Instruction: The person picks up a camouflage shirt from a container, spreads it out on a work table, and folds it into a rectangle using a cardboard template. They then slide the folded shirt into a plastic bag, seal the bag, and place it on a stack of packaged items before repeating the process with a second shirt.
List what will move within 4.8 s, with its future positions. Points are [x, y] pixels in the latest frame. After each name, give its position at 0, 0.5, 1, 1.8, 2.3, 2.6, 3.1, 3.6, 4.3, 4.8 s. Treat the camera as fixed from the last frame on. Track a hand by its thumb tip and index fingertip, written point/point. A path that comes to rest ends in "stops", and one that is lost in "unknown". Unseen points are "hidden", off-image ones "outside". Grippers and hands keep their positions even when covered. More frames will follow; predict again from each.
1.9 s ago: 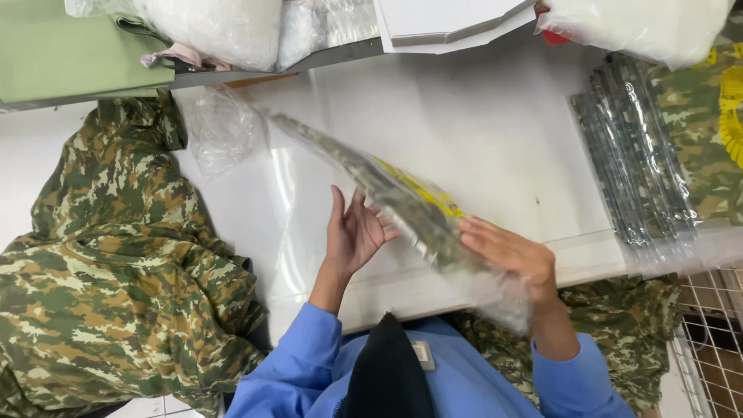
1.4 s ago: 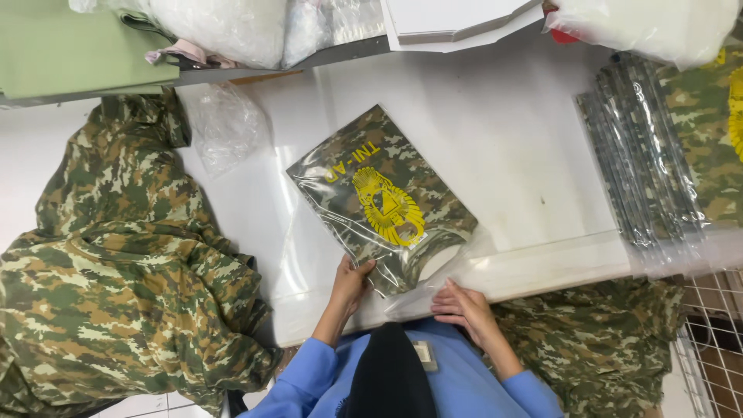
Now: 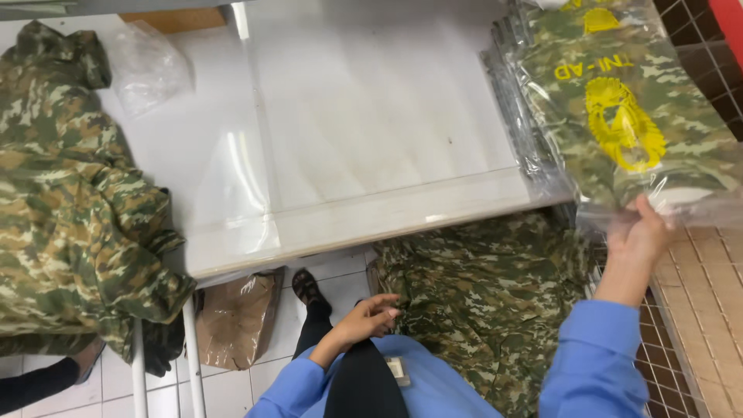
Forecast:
brown paper package: [236, 318] [236, 318] [236, 318] [237, 331] [246, 325] [246, 327] [244, 326] [242, 332] [232, 343] [221, 352]
left hand: [396, 317]/[400, 302] [388, 326]/[388, 314] [355, 338]/[356, 332] [262, 324]/[258, 322] [272, 323]/[267, 320] [275, 334]/[277, 329] [276, 343]/[272, 332] [276, 340]/[271, 332] [256, 330]/[249, 325] [262, 351]/[253, 343]

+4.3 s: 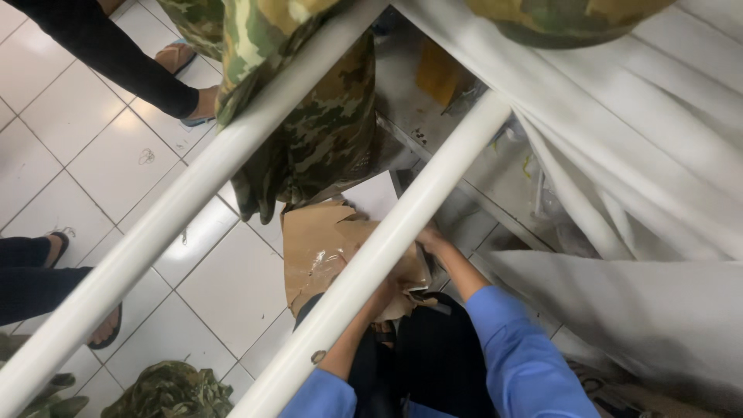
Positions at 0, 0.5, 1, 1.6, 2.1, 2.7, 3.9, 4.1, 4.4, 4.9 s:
brown paper package: [346, 255] [336, 262] [406, 270] stops
stack of white cardboard sheets: [381, 215] [431, 221] hidden hidden hidden hidden hidden hidden hidden hidden
left hand: [390, 275]/[385, 257] [388, 335]/[384, 302] outside/[462, 366] unknown
right hand: [384, 226]/[411, 211] [450, 288]/[480, 255] unknown

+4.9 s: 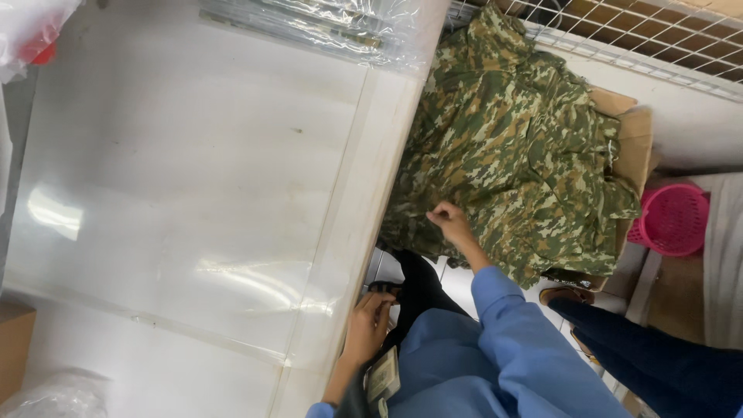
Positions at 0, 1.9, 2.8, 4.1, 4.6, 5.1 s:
camouflage shirt: [511, 157] [74, 340] [179, 273] [193, 285] [187, 277] [184, 303]
left hand: [388, 309]/[396, 305] outside [101, 337]/[74, 345] outside [243, 386]/[204, 401] [238, 389]/[206, 396]
right hand: [428, 218]/[432, 224] outside/[364, 15] [140, 96]/[145, 89] [313, 153]/[305, 121] [252, 140]/[245, 119] outside

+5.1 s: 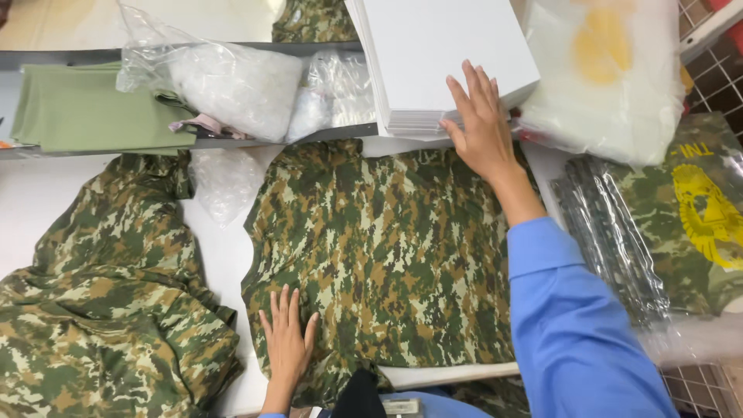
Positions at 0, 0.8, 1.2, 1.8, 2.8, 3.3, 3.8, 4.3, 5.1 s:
camouflage shirt: [389, 261] [389, 261] [389, 261] [389, 261] [388, 260] [390, 257] [389, 262] [414, 240] [418, 233]
white cardboard template sheet: [450, 49] outside [405, 213] [363, 295] [319, 259] [318, 257] [316, 258] [321, 241] [321, 241]
left hand: [317, 322]/[297, 296] [304, 308]/[294, 286] [400, 338]/[343, 259] [290, 317]/[288, 315] [245, 319]/[235, 316] [249, 321]/[237, 317] [252, 322]/[242, 317] [285, 317]/[271, 320] [265, 307]/[260, 317]
right hand: [445, 124]/[449, 83] outside [332, 298]/[327, 300] [432, 289]/[441, 276] [398, 268]/[405, 259] [404, 261]/[412, 256] [379, 290]/[382, 285] [398, 267]/[406, 253] [557, 267]/[557, 272]

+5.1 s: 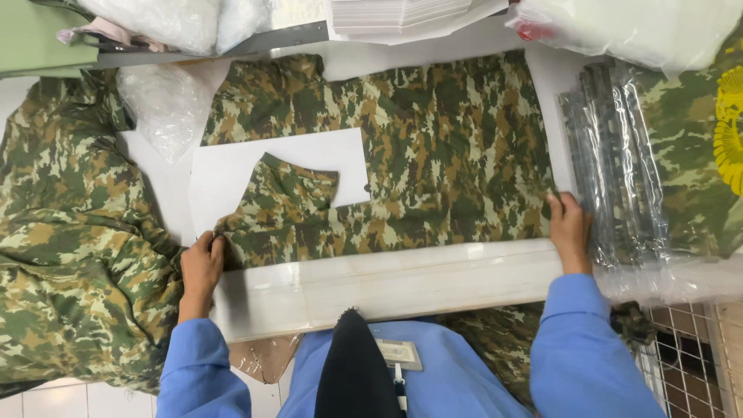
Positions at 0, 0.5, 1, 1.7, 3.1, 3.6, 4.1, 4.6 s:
camouflage shirt: [383, 163] [268, 139] [254, 179] [143, 380] [49, 366] outside outside outside
left hand: [224, 243]/[221, 253] [241, 169]/[223, 159] [239, 117]/[234, 104] [215, 259]/[189, 250] [239, 242]/[237, 248] [233, 237]/[235, 237] [229, 239]/[217, 233] [236, 239]/[216, 234]
right hand: [548, 199]/[548, 205] [528, 137]/[529, 145] [512, 96]/[517, 88] [254, 249]/[249, 222] [260, 253]/[255, 235] [257, 261]/[251, 244] [170, 103]/[164, 95] [180, 125]/[179, 121]

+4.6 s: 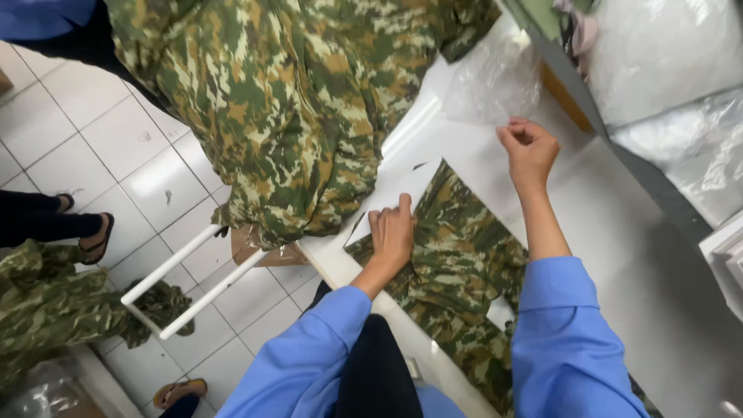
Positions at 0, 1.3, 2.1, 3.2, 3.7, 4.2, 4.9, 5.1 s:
camouflage shirt: [476, 290] [493, 319] [524, 353] [522, 348] [515, 350] [533, 373] [519, 324] [516, 319]
white cardboard template sheet: [404, 189] [404, 189] [517, 332] [482, 268] stops
small clear plastic clip: [506, 127] [408, 217] [431, 234] [431, 234] [431, 234] [431, 234] hidden hidden
left hand: [411, 231]/[410, 217] [410, 226]/[399, 213] [452, 175]/[446, 165] [492, 341]/[510, 330] [490, 331]/[499, 328] [509, 353]/[520, 347] [444, 276]/[430, 261] [426, 271]/[419, 265]
right hand: [501, 137]/[506, 136] [416, 221]/[418, 221] [552, 374]/[571, 371] outside outside outside [473, 252]/[502, 244] [468, 243]/[486, 233]

